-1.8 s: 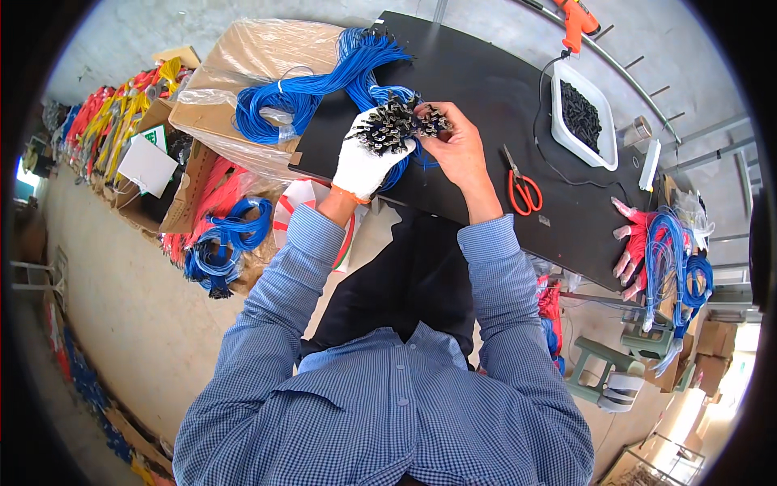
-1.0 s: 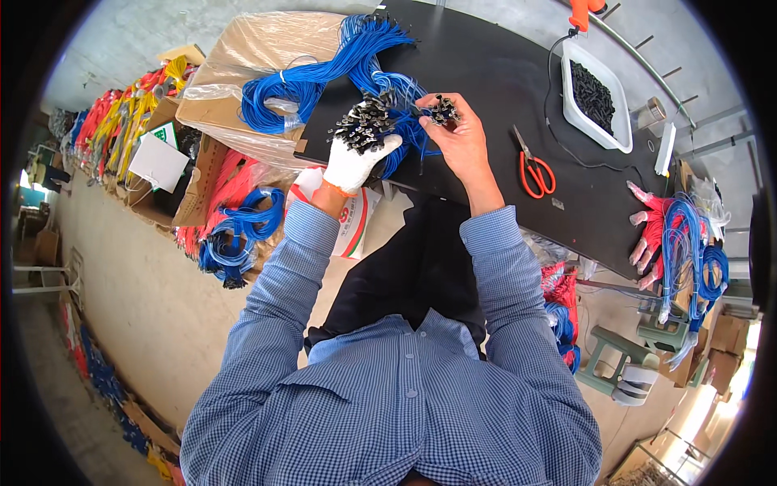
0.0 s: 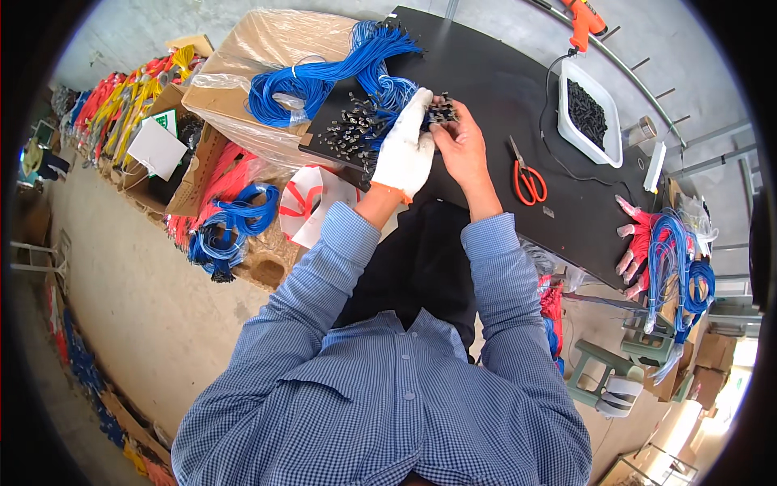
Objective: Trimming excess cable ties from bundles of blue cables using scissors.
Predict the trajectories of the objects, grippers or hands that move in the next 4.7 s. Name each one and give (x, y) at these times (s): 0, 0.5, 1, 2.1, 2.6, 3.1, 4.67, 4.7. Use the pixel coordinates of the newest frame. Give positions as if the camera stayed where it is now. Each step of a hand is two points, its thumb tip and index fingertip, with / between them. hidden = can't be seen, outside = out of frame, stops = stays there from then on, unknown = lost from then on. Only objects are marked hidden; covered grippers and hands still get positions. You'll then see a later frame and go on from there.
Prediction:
orange-handled scissors: (526, 175) (526, 175) (520, 169) (498, 157) (490, 170) (473, 177) (496, 191) (495, 190)
left hand: (426, 133)/(425, 96) (444, 136)/(444, 108) (447, 136)/(444, 113) (446, 140)/(449, 115) (447, 138)/(448, 112) (449, 137)/(449, 111) (466, 222)/(461, 210) (467, 227)/(462, 217)
right hand: (431, 127)/(436, 105) (447, 147)/(448, 111) (524, 181)/(528, 165) (488, 163)/(485, 139) (479, 175)/(472, 156) (463, 179)/(453, 172) (492, 182)/(490, 154) (493, 186)/(491, 156)

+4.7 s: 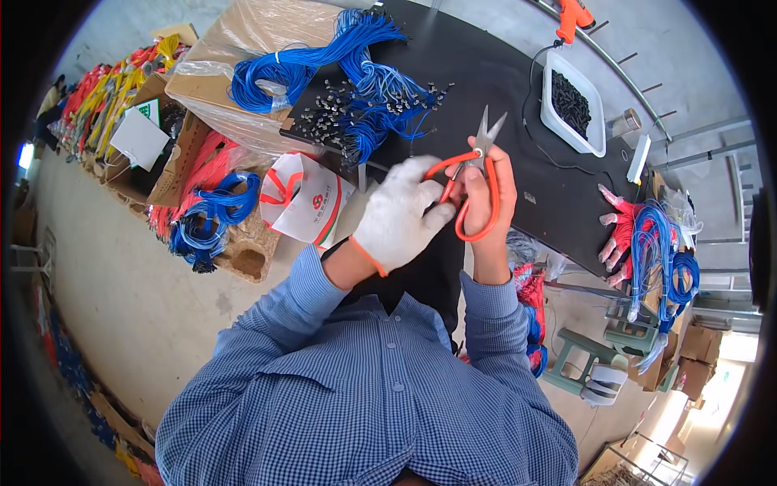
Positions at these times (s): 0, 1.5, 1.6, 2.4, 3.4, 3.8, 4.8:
orange-handled scissors: (475, 171) (453, 215) (453, 216) (442, 229) (448, 214) (465, 215) (446, 166)
left hand: (447, 209)/(441, 199) (433, 227)/(426, 232) (434, 229)/(427, 233) (422, 234)/(405, 238) (418, 223)/(417, 216) (441, 217)/(440, 211) (421, 113)/(415, 93)
right hand: (473, 167)/(471, 139) (450, 212)/(452, 185) (450, 214)/(453, 186) (448, 220)/(438, 212) (456, 205)/(448, 198) (458, 202)/(454, 191) (442, 166)/(441, 148)

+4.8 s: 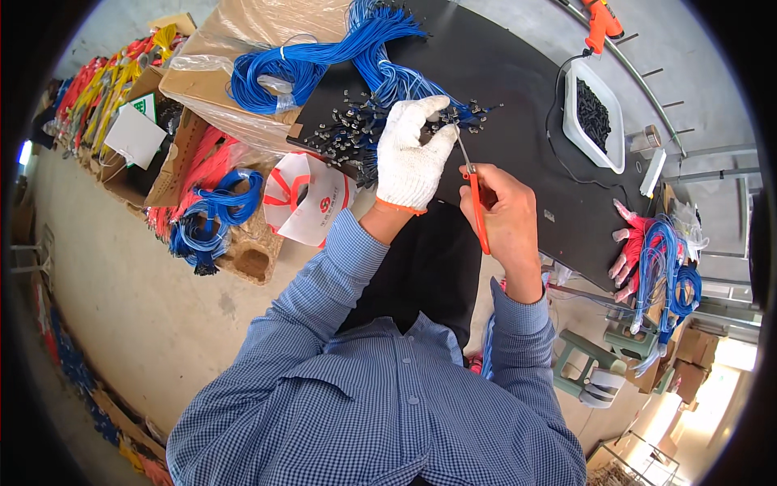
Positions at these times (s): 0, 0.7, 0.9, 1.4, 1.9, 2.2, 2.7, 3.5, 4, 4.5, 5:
orange-handled scissors: (474, 191) (462, 174) (454, 166) (456, 167) (458, 168) (459, 168) (459, 175) (469, 172) (468, 173) (470, 171) (477, 171)
left hand: (449, 130)/(443, 106) (437, 130)/(439, 111) (433, 130)/(436, 113) (434, 131)/(437, 113) (437, 132)/(438, 114) (439, 132)/(439, 114) (442, 130)/(440, 110) (440, 135)/(441, 124) (445, 138)/(442, 127) (442, 136)/(439, 128) (455, 137)/(449, 122)
right hand: (469, 190)/(470, 171) (464, 177)/(470, 158) (461, 170)/(467, 155) (458, 168)/(465, 158) (459, 173)/(467, 159) (460, 173)/(467, 158) (460, 181)/(467, 166) (467, 178)/(476, 164) (477, 177)/(482, 169) (480, 175)/(485, 169) (480, 178)/(486, 161)

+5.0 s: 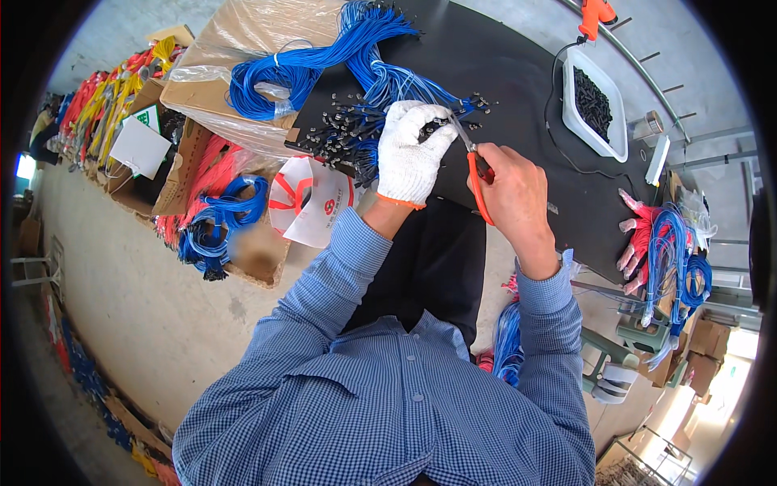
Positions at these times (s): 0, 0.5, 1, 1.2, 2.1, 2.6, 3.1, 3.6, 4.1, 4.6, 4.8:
orange-handled scissors: (474, 165) (475, 164) (473, 162) (474, 161) (473, 168) (460, 172) (490, 190) (478, 195) (467, 185) (465, 182) (464, 179)
blue cable bundle with black connectors: (380, 109) (381, 110) (381, 109) (381, 107) (383, 106) (385, 106) (398, 108) (387, 106) stops
left hand: (449, 133)/(442, 118) (448, 132)/(444, 120) (448, 132)/(443, 120) (447, 132)/(444, 119) (447, 131)/(444, 120) (444, 131)/(442, 119) (432, 144)/(409, 100) (415, 133)/(406, 102) (429, 126)/(430, 106) stops
right hand: (478, 172)/(482, 154) (486, 165)/(489, 158) (485, 163)/(490, 161) (484, 162)/(490, 162) (479, 174)/(484, 163) (465, 176)/(474, 165) (482, 187)/(488, 179) (467, 195)/(471, 186) (460, 183)/(466, 172) stops

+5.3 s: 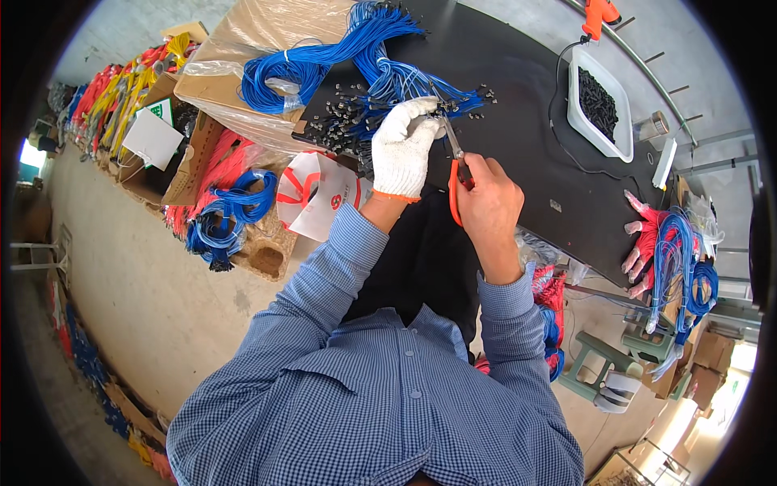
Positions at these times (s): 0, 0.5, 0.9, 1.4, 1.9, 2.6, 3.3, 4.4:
orange-handled scissors: (456, 166) (457, 166) (468, 167) (482, 157) (486, 140) (491, 139) (509, 158) (552, 190)
left hand: (433, 123)/(434, 105) (436, 123)/(435, 108) (435, 122)/(435, 109) (433, 123)/(436, 107) (433, 121)/(432, 106) (440, 124)/(432, 105) (439, 123)/(432, 105) (429, 126)/(418, 79)
right hand: (458, 171)/(466, 162) (460, 172)/(469, 164) (478, 172)/(480, 158) (496, 158)/(493, 144) (507, 139)/(503, 129) (511, 136)/(509, 130) (511, 160)/(516, 149) (454, 118)/(442, 83)

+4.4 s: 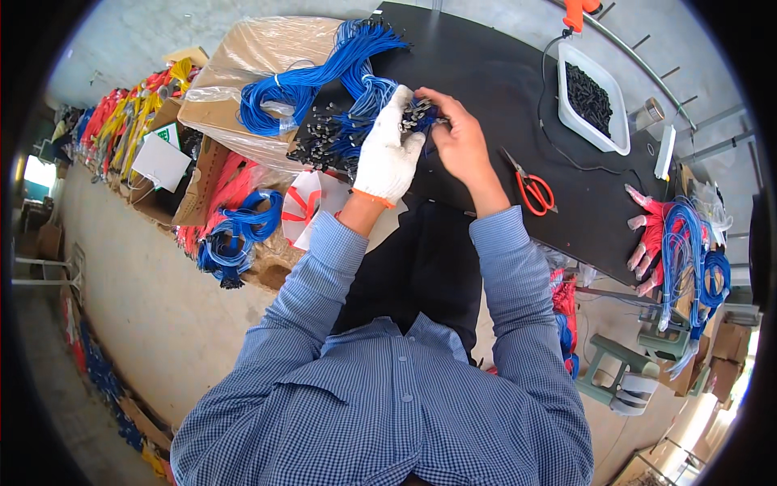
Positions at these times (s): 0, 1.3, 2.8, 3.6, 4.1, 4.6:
blue cable bundle with black connectors: (368, 119) (369, 122) (387, 124) (378, 125) stops
left hand: (415, 137)/(400, 93) (422, 132)/(426, 100) (406, 193)/(409, 170) (421, 143)/(429, 148) (417, 134)/(424, 145) (423, 131)/(429, 141)
right hand: (440, 127)/(425, 94) (436, 130)/(433, 109) (456, 99)/(457, 94) (446, 92)/(447, 86) (449, 93)/(450, 89) (455, 97)/(455, 93)

